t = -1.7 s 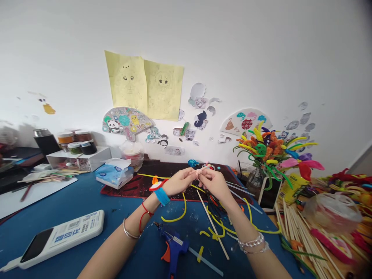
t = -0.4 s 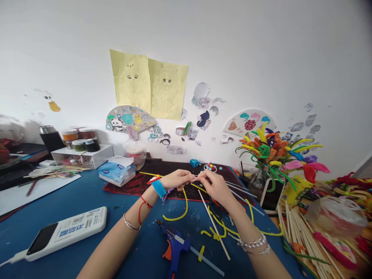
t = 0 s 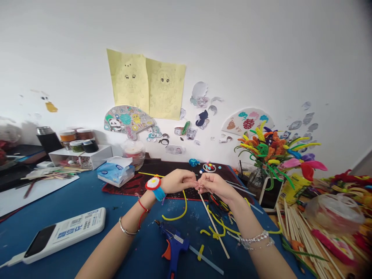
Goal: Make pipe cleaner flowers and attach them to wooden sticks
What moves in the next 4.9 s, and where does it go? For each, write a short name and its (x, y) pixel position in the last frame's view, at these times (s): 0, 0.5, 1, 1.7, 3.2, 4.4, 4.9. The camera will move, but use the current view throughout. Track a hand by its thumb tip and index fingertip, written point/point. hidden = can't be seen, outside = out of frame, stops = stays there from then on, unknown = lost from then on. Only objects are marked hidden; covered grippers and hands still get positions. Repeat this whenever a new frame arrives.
pink pipe cleaner: (198, 186) (196, 166) (198, 180) (195, 172) (198, 174) (188, 173) (191, 172)
left hand: (198, 185)/(195, 187) (194, 163)/(196, 172) (198, 175)/(199, 181) (195, 167)/(195, 171) (199, 172)/(196, 171) (189, 162)/(191, 173) (189, 163)/(194, 169)
right hand: (199, 182)/(201, 184) (205, 172)/(202, 173) (199, 180)/(200, 181) (200, 176)/(196, 176) (199, 176)/(198, 177) (191, 180)/(187, 182) (194, 179)/(190, 179)

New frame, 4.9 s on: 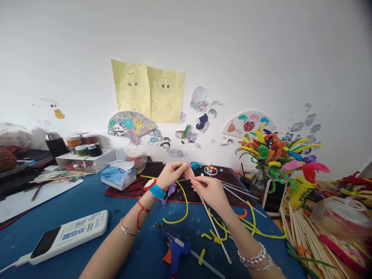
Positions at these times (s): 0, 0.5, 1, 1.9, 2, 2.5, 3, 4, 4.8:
pink pipe cleaner: (191, 174) (192, 176) (193, 188) (198, 190) (198, 191) (204, 181) (206, 179) (201, 177) (199, 175)
left hand: (189, 165)/(193, 171) (192, 168)/(193, 170) (198, 175)/(199, 179) (206, 181)/(201, 194) (206, 181)/(204, 193) (208, 182)/(205, 192) (209, 183)/(207, 193) (204, 177)/(199, 188) (200, 177)/(198, 188)
right hand: (194, 181)/(190, 181) (192, 181)/(193, 184) (192, 180)/(192, 191) (203, 178)/(200, 177) (203, 178)/(200, 177) (208, 175)/(203, 173) (211, 172)/(208, 170) (211, 181)/(201, 174) (204, 180)/(199, 176)

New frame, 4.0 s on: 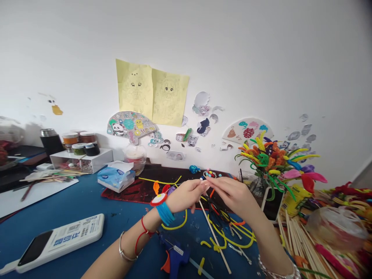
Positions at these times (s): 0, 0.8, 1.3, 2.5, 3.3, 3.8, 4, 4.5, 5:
pink pipe cleaner: (205, 183) (202, 181) (200, 194) (201, 182) (202, 182) (205, 183) (205, 185) (202, 189) (197, 187)
left hand: (208, 184)/(202, 194) (204, 183)/(200, 194) (201, 195)/(194, 199) (203, 183)/(201, 191) (203, 184)/(202, 191) (207, 185)/(206, 192) (207, 188)/(203, 196) (204, 188)/(202, 197) (203, 187)/(201, 194)
right hand: (215, 188)/(205, 180) (207, 186)/(202, 182) (205, 193)/(204, 200) (204, 182)/(201, 184) (206, 181)/(203, 184) (208, 180)/(202, 181) (208, 182)/(204, 185) (207, 187)/(205, 189) (207, 181)/(202, 181)

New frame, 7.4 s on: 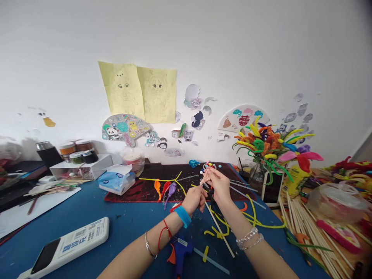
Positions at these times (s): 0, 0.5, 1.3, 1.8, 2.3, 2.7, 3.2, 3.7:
pink pipe cleaner: (205, 177) (205, 175) (206, 173) (205, 175) (205, 175) (203, 176) (199, 179) (171, 173)
left hand: (203, 185)/(206, 197) (204, 183)/(205, 191) (204, 185)/(203, 186) (202, 183)/(202, 190) (203, 182)/(207, 188) (202, 182)/(206, 185) (201, 183)/(201, 187) (171, 180)/(169, 183)
right hand: (209, 170)/(208, 167) (206, 171)/(203, 167) (209, 168)/(207, 164) (208, 170)/(206, 166) (209, 168)/(207, 164) (205, 169)/(202, 164) (200, 175)/(196, 170) (205, 174)/(200, 168)

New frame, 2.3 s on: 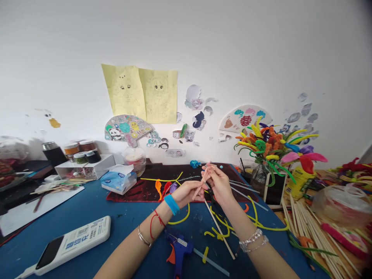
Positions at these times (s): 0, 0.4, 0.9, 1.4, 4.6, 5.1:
pink pipe cleaner: (205, 176) (203, 176) (199, 179) (172, 173) (152, 187) (152, 187)
left hand: (203, 183)/(207, 189) (202, 182)/(206, 186) (200, 184)/(201, 188) (171, 180)/(169, 183) unknown
right hand: (209, 168)/(207, 165) (205, 170)/(202, 164) (200, 175)/(196, 170) (205, 175)/(200, 168) (221, 210)/(224, 202) (217, 205)/(223, 203)

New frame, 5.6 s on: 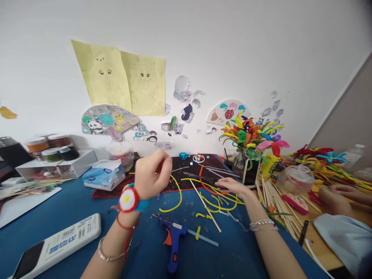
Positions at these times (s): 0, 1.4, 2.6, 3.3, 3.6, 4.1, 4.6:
yellow pipe cleaner: (181, 198) (178, 179) (197, 170) (183, 165) (165, 156) (148, 161) (153, 161)
yellow pipe cleaner: (210, 202) (210, 201) (220, 181) (197, 183) (178, 176) (158, 185) (165, 186)
left hand: (170, 159)/(170, 165) (182, 194)/(177, 193) (201, 175)/(198, 178) (187, 167)/(187, 169) (165, 152)/(164, 154) (151, 148)/(150, 150) (158, 149)/(154, 153)
right hand: (217, 182)/(216, 185) (219, 191)/(220, 194) (220, 169)/(219, 160) (198, 194)/(191, 186) (201, 206)/(200, 205) (202, 191)/(201, 194) (200, 190)/(201, 192)

